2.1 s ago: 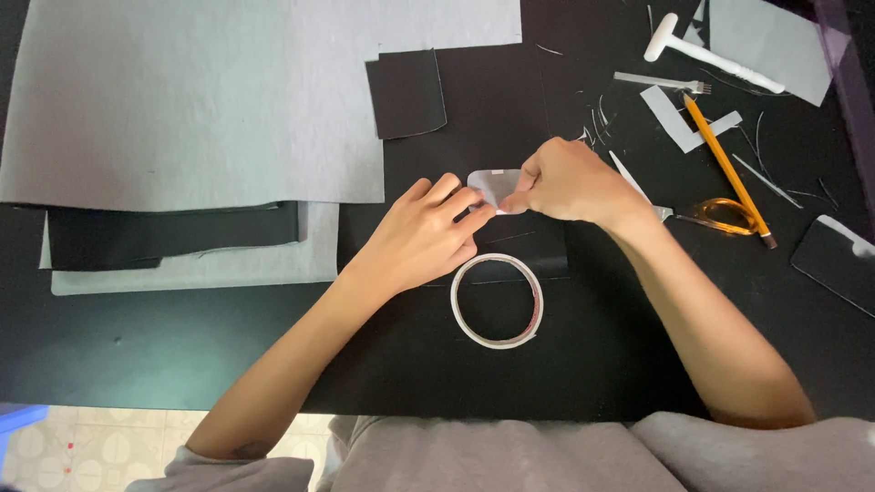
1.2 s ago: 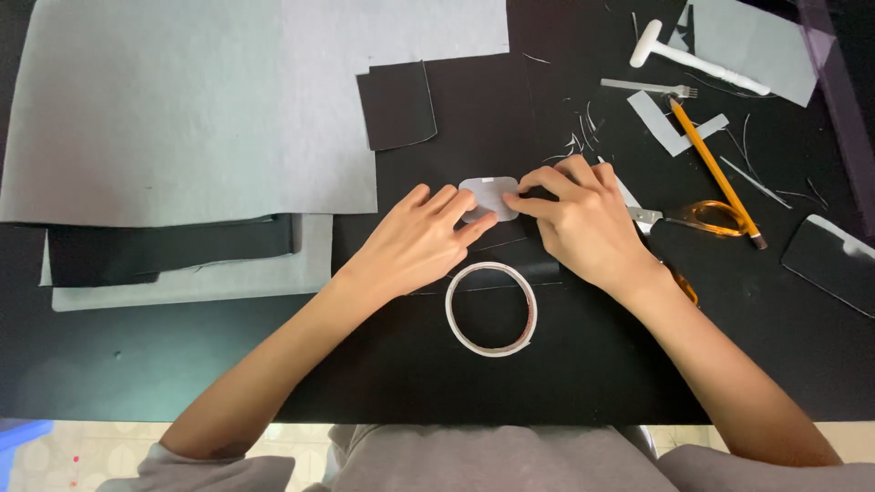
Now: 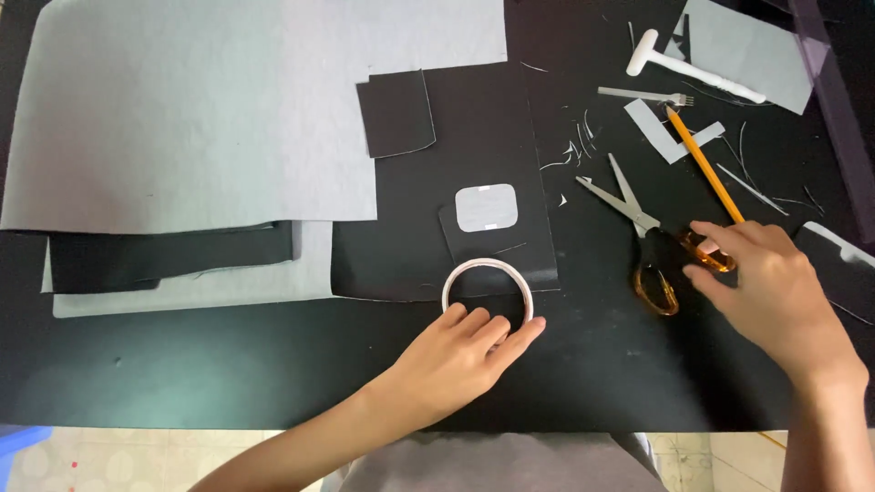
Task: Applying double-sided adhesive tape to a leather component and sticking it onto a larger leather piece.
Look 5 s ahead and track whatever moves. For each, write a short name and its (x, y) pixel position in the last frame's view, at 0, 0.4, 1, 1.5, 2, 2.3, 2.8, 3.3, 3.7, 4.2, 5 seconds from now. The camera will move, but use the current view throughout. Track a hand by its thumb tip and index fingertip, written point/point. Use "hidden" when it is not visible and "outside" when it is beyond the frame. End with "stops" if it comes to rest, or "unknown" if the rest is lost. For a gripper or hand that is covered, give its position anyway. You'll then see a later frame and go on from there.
roll of double-sided tape: (487, 302) (480, 303) (389, 222) (356, 209) stops
small rounded leather piece with grey back: (487, 208) (487, 208) (487, 208) (488, 212) (533, 166) (516, 199) (512, 212) stops
larger notched black leather piece: (483, 230) (483, 230) (483, 230) (483, 230) (490, 236) (491, 198) (508, 199) (518, 210) stops
left hand: (478, 338)/(540, 320) (451, 346)/(509, 345) (407, 273)/(425, 259) (416, 244)/(409, 215) (466, 229)/(455, 217) (469, 208)/(469, 180) (485, 224)/(485, 186) (500, 239)/(494, 214) (493, 234)/(487, 210) (490, 239)/(489, 215) (486, 236)/(487, 213)
right hand: (692, 273)/(694, 228) (647, 301)/(688, 227) (640, 248)/(649, 200) (516, 211)/(508, 191) (573, 171)/(576, 161) (560, 192)/(555, 206) (551, 192)/(553, 155) (540, 195)/(545, 209) (544, 184)/(544, 187) (544, 189)/(552, 187) (551, 187)/(553, 182)

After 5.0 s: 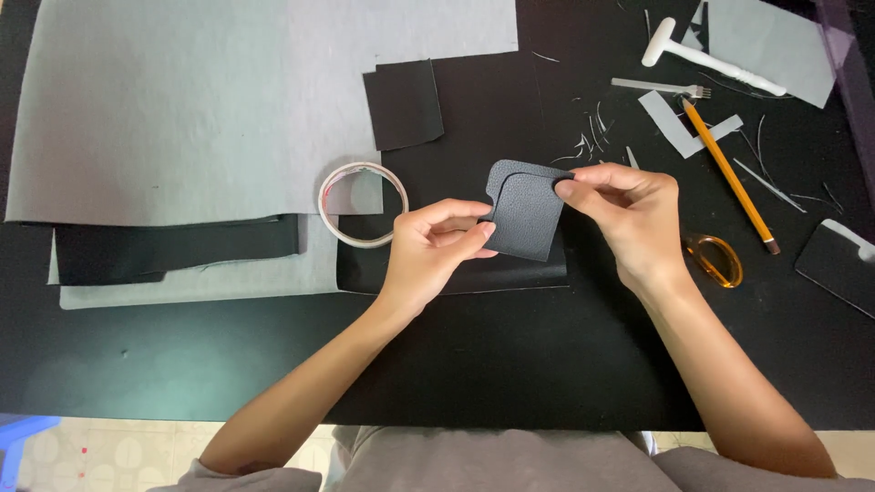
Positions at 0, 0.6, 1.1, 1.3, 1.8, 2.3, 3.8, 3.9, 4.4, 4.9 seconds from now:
roll of double-sided tape: (364, 204) (364, 204) (364, 204) (364, 204) (364, 205) (392, 167) (483, 236) stops
orange-handled scissors: (660, 220) (660, 220) (660, 220) (660, 220) (660, 220) (658, 228) (563, 307) (562, 307) (571, 307) (573, 304)
small rounded leather piece with grey back: (525, 216) (515, 235) (490, 221) (490, 221) (495, 216) (488, 219) stops
larger notched black leather piece: (521, 205) (509, 230) (485, 233) stops
left hand: (494, 235)/(494, 211) (484, 236)/(489, 212) (443, 198)/(466, 183) (438, 191)/(456, 183) (398, 236)/(395, 201) (388, 196)/(402, 139) (504, 280)/(494, 253) (503, 280)/(495, 251) (505, 277)/(494, 258) (511, 282)/(485, 255)
right hand: (560, 185)/(563, 180) (539, 217)/(538, 193) (494, 249)/(500, 219) (485, 255)/(495, 232) (536, 195)/(530, 195) (677, 278)/(714, 237) (535, 387)/(574, 311) (536, 386)/(574, 313) (543, 372)/(587, 316) (544, 358)/(588, 314)

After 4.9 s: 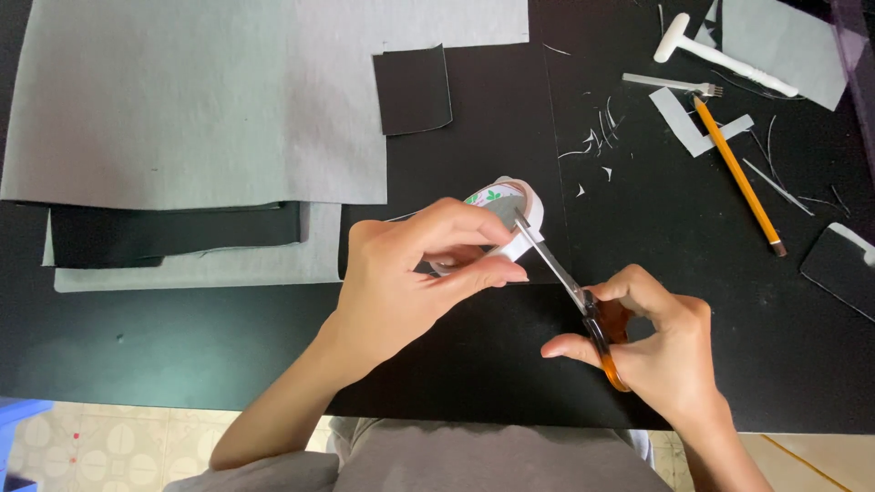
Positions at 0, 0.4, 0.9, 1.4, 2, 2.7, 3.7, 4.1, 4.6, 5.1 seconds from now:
roll of double-sided tape: (489, 225) (490, 225) (411, 169) stops
orange-handled scissors: (581, 299) (585, 297) (610, 262) (591, 280) (703, 194) (706, 185) stops
small rounded leather piece with grey back: (502, 208) (502, 208) (502, 208) (502, 208) (502, 208) (503, 214) (515, 184) (534, 219) stops
small white snippet of tape: hidden hidden (529, 209) (491, 259) (513, 228) (530, 203) (551, 179) (543, 191) stops
left hand: (521, 274)/(496, 246) (520, 269)/(451, 255) (438, 214)/(426, 201) (497, 223)/(492, 236) (469, 190)/(505, 217) (518, 197)/(509, 215) (509, 171)/(513, 165) (528, 215)/(536, 184) stops
right hand: (549, 353)/(594, 310) (552, 348)/(599, 310) (571, 304)/(647, 262) (566, 309)/(635, 265) (710, 247)/(750, 198) (542, 210)/(538, 206) (559, 182)/(557, 180) (554, 190)/(554, 190) stops

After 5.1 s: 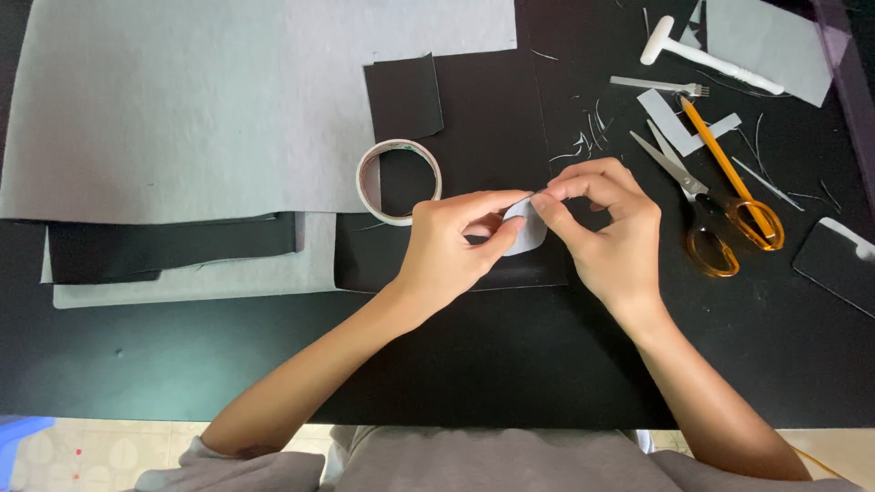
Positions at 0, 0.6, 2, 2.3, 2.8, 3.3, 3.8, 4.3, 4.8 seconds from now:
left hand: (520, 226)/(528, 195) (517, 217)/(525, 191) (518, 214)/(516, 195) (510, 209)/(523, 205) stops
right hand: (538, 197)/(545, 198) (541, 189)/(557, 188) (537, 206)/(527, 209) (540, 215)/(528, 216) stops

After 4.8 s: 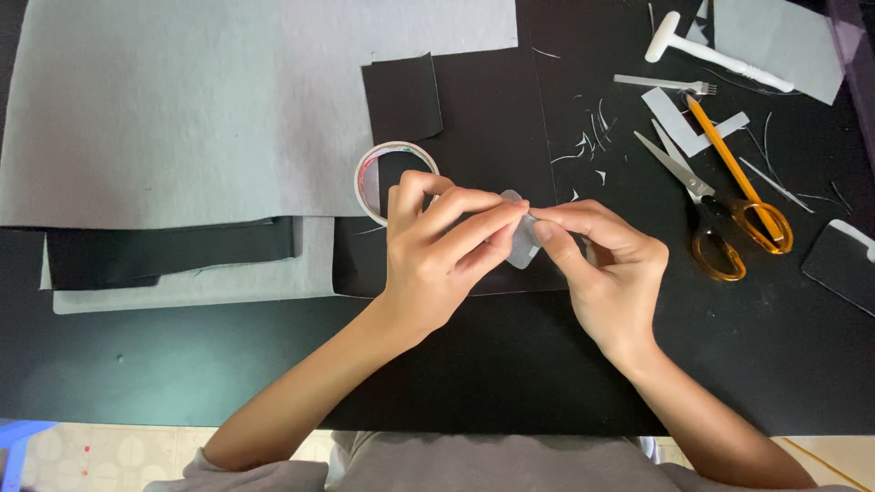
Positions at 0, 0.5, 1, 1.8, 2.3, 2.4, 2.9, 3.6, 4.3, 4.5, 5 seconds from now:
small rounded leather piece with grey back: (520, 230) (519, 230) (522, 226) (517, 229) (514, 232) (514, 233) (536, 212) (526, 236) stops
left hand: (512, 214)/(524, 211) (519, 214)/(522, 218) (524, 219)/(528, 212) (521, 216)/(525, 213) (514, 216)/(520, 217) (512, 215)/(520, 217) (462, 207)/(448, 204) (510, 227)/(518, 216) (512, 220)/(516, 219) stops
right hand: (542, 219)/(533, 221) (541, 225)/(530, 224) (545, 219)/(536, 221) (542, 221)/(534, 220) (539, 221)/(532, 223) (540, 220)/(531, 223) (577, 195)/(566, 184) (527, 231)/(524, 224) (534, 228)/(523, 230) stops

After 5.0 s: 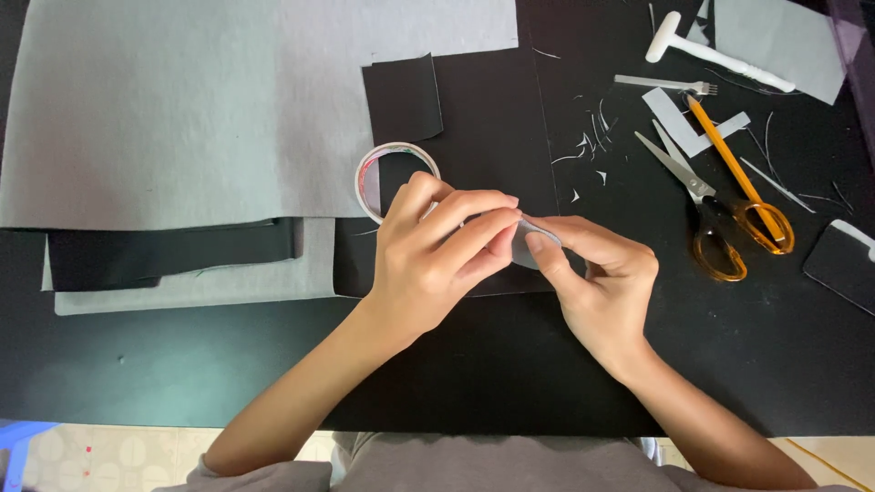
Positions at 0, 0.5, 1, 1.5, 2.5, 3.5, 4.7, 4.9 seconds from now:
small rounded leather piece with grey back: (526, 242) (526, 237) (526, 236) (527, 236) (525, 235) (523, 238) (529, 230) (542, 215)
left hand: (508, 215)/(519, 218) (510, 216)/(517, 225) (511, 215)/(519, 221) (512, 215)/(521, 221) (515, 214)/(520, 219) (512, 218)/(517, 223) (480, 199)/(490, 207) (425, 243)/(416, 246)
right hand: (535, 230)/(523, 230) (538, 234)/(523, 231) (539, 231)/(524, 225) (541, 229)/(525, 224) (540, 227)/(524, 222) (534, 232)/(519, 228) (543, 222)/(532, 220) (569, 203)/(553, 197)

